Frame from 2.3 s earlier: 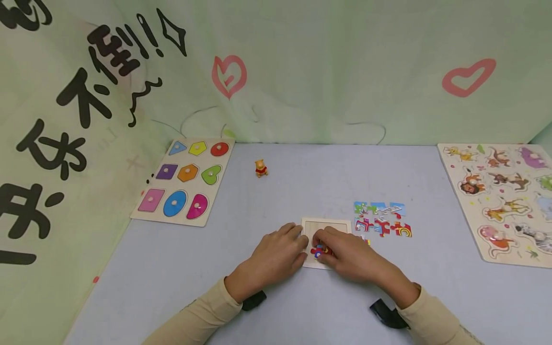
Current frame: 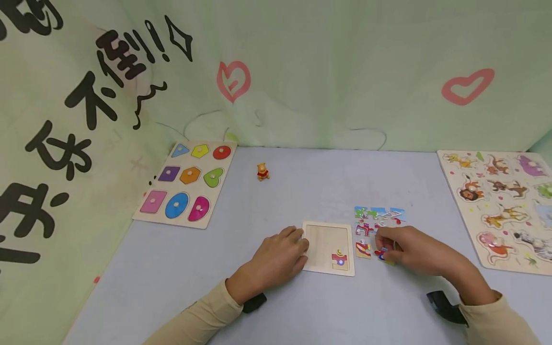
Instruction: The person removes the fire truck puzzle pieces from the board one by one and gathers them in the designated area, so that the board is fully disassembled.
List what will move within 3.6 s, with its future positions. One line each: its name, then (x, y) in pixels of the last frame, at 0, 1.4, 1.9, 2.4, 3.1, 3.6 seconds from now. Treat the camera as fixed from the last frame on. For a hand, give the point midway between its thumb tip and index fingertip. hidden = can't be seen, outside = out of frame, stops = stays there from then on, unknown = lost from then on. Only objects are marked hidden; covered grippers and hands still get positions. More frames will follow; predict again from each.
right hand: (386, 252) (344, 260) (342, 259) (345, 258) (345, 259) (351, 253)

